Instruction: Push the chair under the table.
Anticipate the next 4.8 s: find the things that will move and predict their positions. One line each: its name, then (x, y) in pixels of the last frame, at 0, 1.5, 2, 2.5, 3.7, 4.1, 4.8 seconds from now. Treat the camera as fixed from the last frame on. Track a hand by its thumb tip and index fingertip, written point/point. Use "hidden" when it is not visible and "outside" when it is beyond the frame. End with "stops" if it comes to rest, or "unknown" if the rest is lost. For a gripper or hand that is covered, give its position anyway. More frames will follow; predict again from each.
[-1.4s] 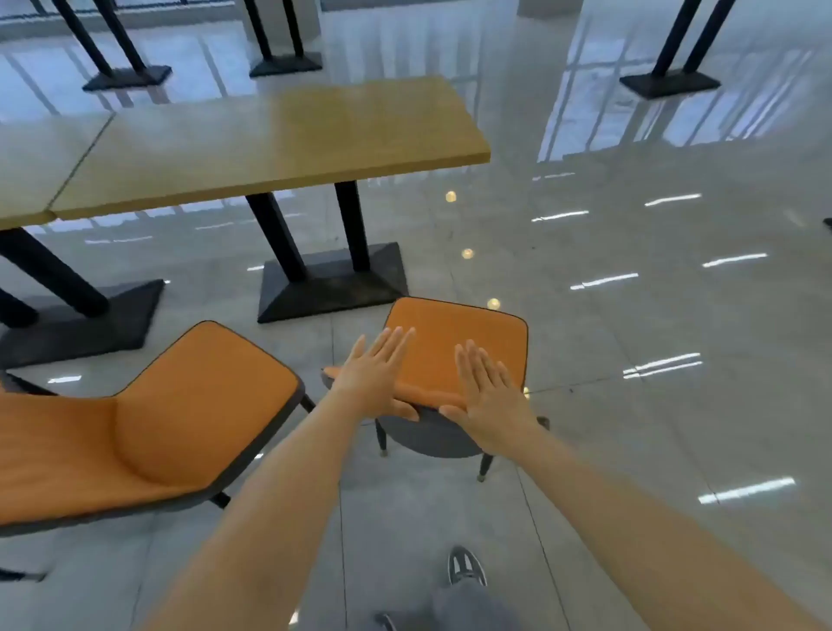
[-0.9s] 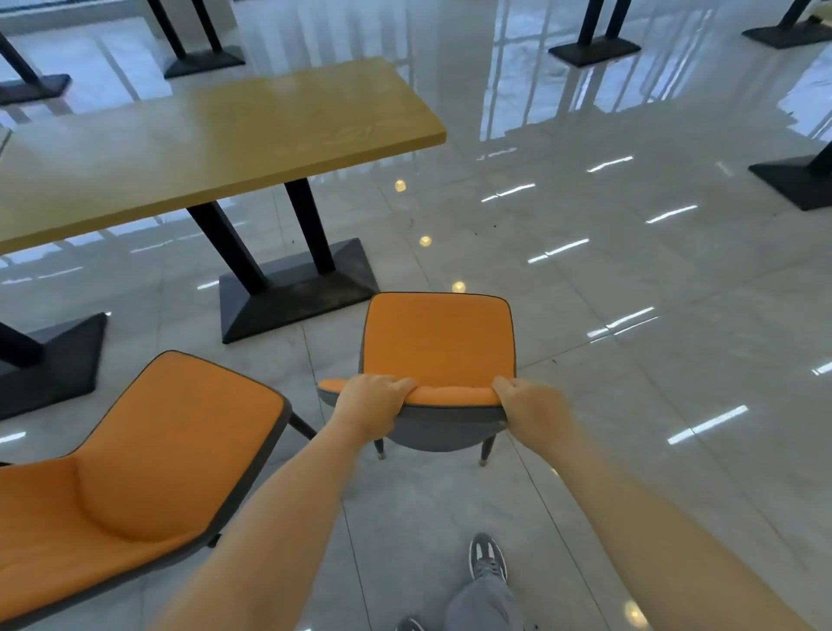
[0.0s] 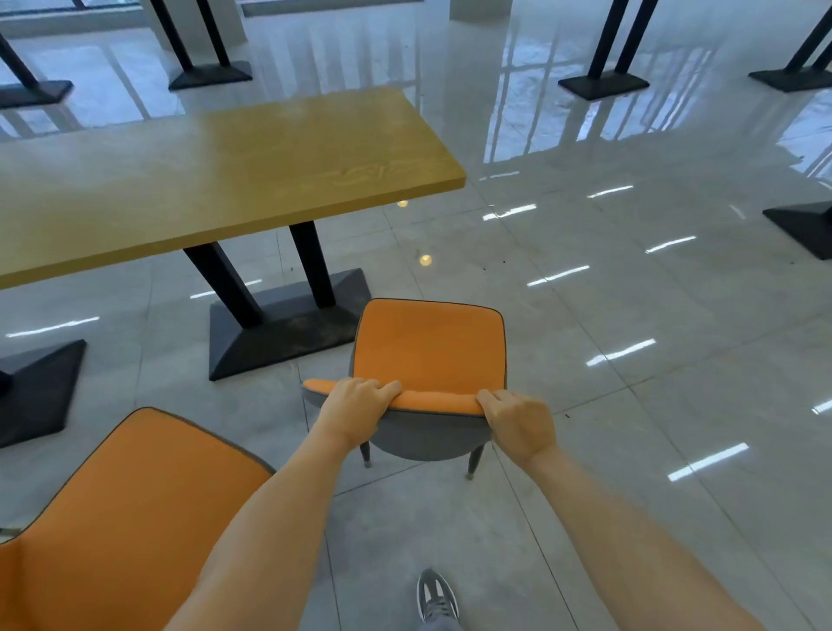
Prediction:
orange and grey chair: (426, 380) (411, 328) stops
orange and grey chair: (123, 527) (123, 527) (123, 527) (123, 527) (42, 588) (50, 543) (120, 404)
left hand: (353, 444)/(378, 419) (284, 304)/(260, 255) outside outside outside outside outside
right hand: (505, 437)/(494, 424) (355, 301)/(387, 247) (66, 474)/(134, 393) outside outside outside (13, 490)/outside

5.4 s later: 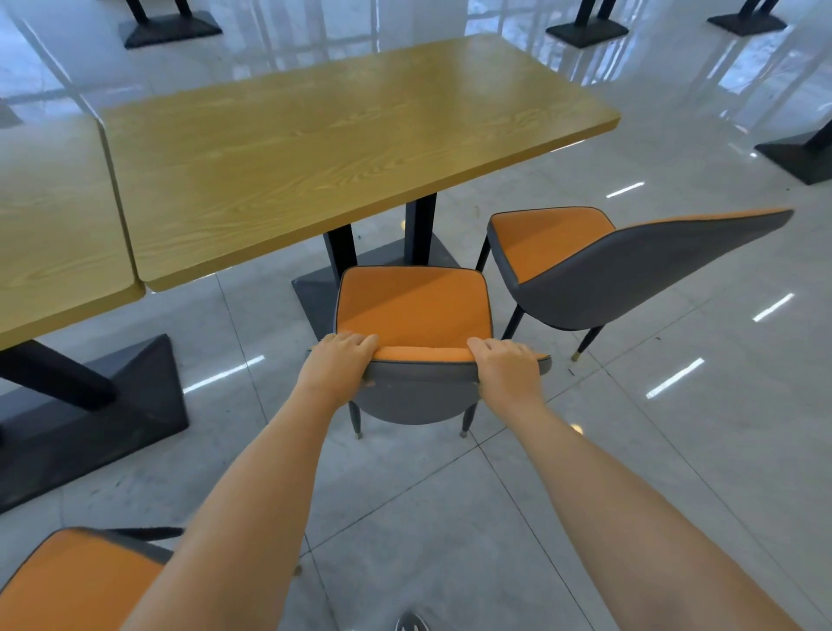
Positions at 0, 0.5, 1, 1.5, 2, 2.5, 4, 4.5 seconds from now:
orange and grey chair: (415, 345) (399, 386) stops
orange and grey chair: (78, 582) (78, 582) (78, 582) (78, 582) outside outside (59, 555) (59, 555)
left hand: (374, 369)/(374, 342) (255, 426)/(200, 362) outside outside outside outside outside outside
right hand: (492, 383)/(481, 361) (353, 382)/(377, 309) outside outside outside outside outside outside

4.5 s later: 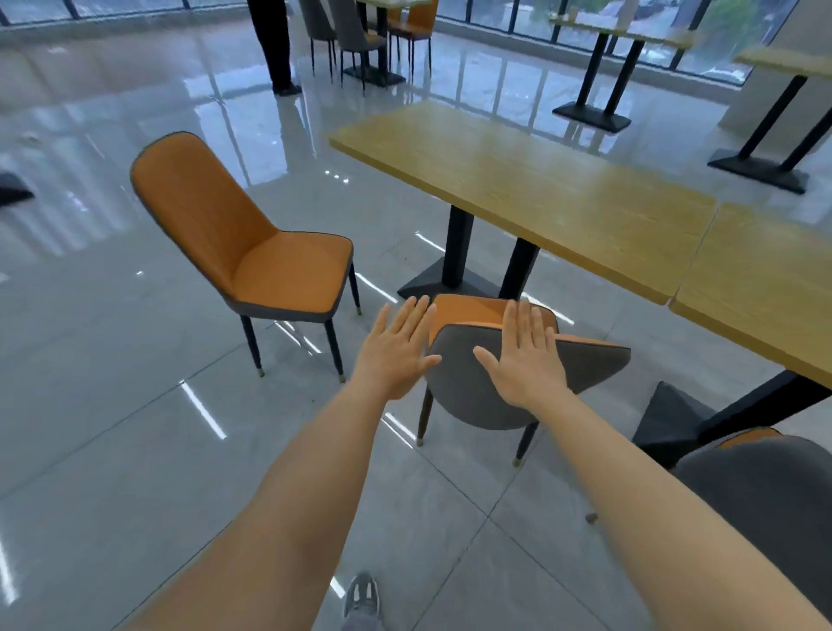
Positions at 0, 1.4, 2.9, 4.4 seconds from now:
orange and grey chair: (254, 254) (254, 254) (254, 254) (327, 243)
left hand: (440, 348)/(430, 297) (220, 140)/(229, 108) (162, 161)/(189, 147) (257, 150)/(263, 155)
right hand: (477, 343)/(513, 298) (231, 149)/(265, 128) (138, 174)/(168, 158) (240, 168)/(254, 163)

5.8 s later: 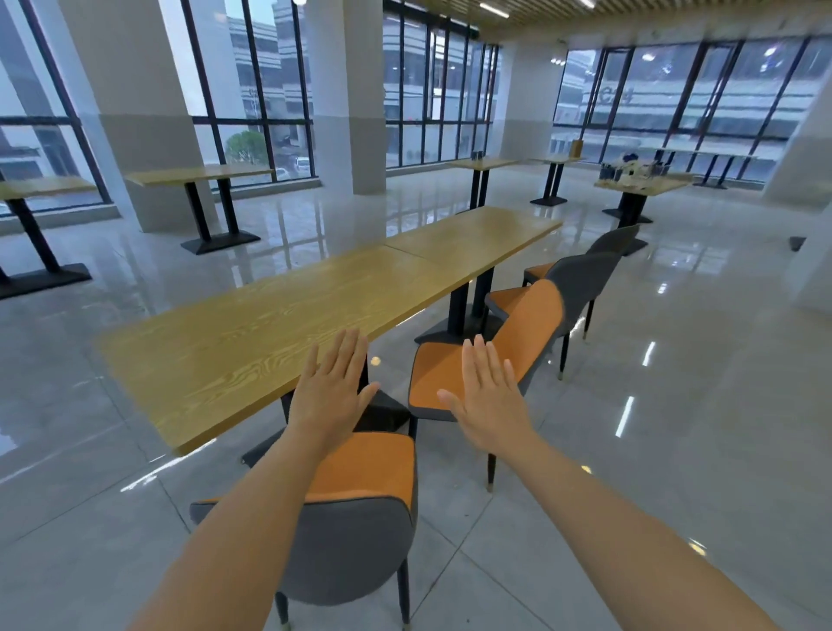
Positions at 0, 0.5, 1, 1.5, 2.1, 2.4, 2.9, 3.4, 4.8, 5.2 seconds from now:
orange and grey chair: (605, 247) (605, 247) (605, 247) (605, 247) (605, 247) (605, 247) (605, 247) (605, 247) (588, 262) (582, 265)
right hand: (447, 391)/(470, 336) (571, 347)/(595, 303) (633, 282)/(664, 261) (681, 238)/(706, 225) (699, 214)/(718, 198) (683, 204)/(697, 189) (657, 210)/(662, 196) (640, 225)/(633, 213) (628, 229)/(624, 230) (629, 231)/(626, 229)

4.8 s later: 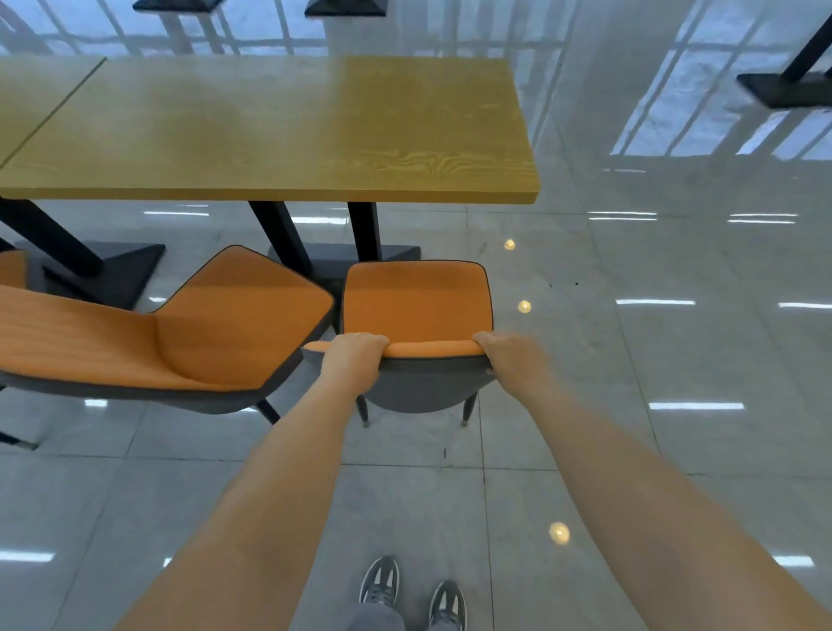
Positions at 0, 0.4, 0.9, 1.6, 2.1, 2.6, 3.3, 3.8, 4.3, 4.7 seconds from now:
orange and grey chair: (195, 336) (195, 336) (195, 336) (195, 336) (176, 331) (199, 331) stops
left hand: (364, 353)/(378, 358) (352, 351)/(365, 353) (359, 361)/(372, 307) (4, 346)/(19, 274) outside outside outside outside outside outside
right hand: (492, 355)/(482, 347) (480, 363)/(481, 347) (416, 359)/(426, 302) (53, 373)/(98, 281) outside/(20, 283) (4, 357)/(21, 304) (56, 369)/(61, 352) (74, 359)/(75, 342) (49, 373)/(76, 332) outside

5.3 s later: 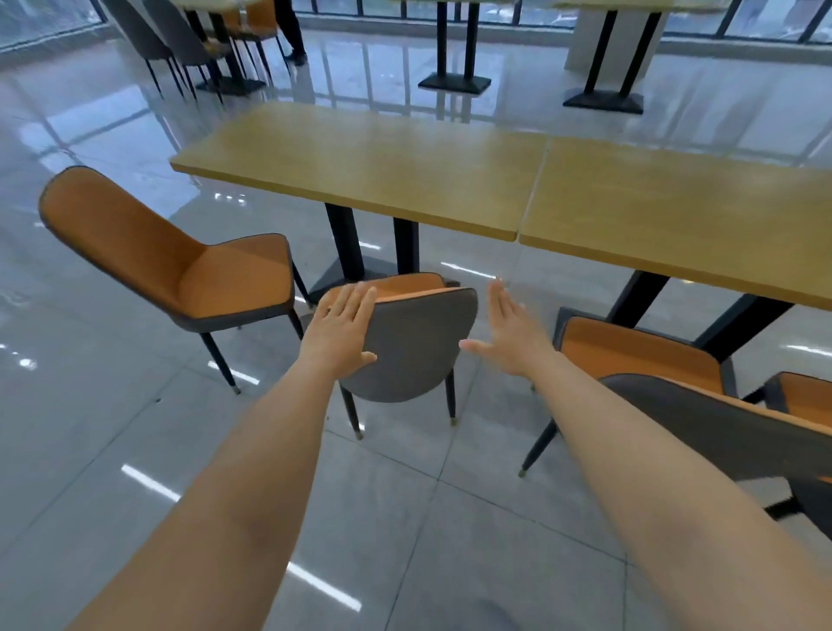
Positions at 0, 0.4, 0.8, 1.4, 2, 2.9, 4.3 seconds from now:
orange and grey chair: (400, 338) (400, 338) (390, 325) (383, 329) (370, 323) (379, 314) hidden
left hand: (379, 348)/(370, 281) (335, 322)/(347, 277) (347, 319)/(371, 307) (311, 309)/(344, 312) (289, 294)/(318, 293) (300, 287)/(322, 286) (3, 236)/(0, 188)
right hand: (460, 335)/(492, 276) (426, 323)/(439, 259) (446, 308)/(441, 301) (403, 332)/(408, 330) (366, 321)/(368, 320) (380, 311)/(383, 308) (45, 206)/(78, 175)

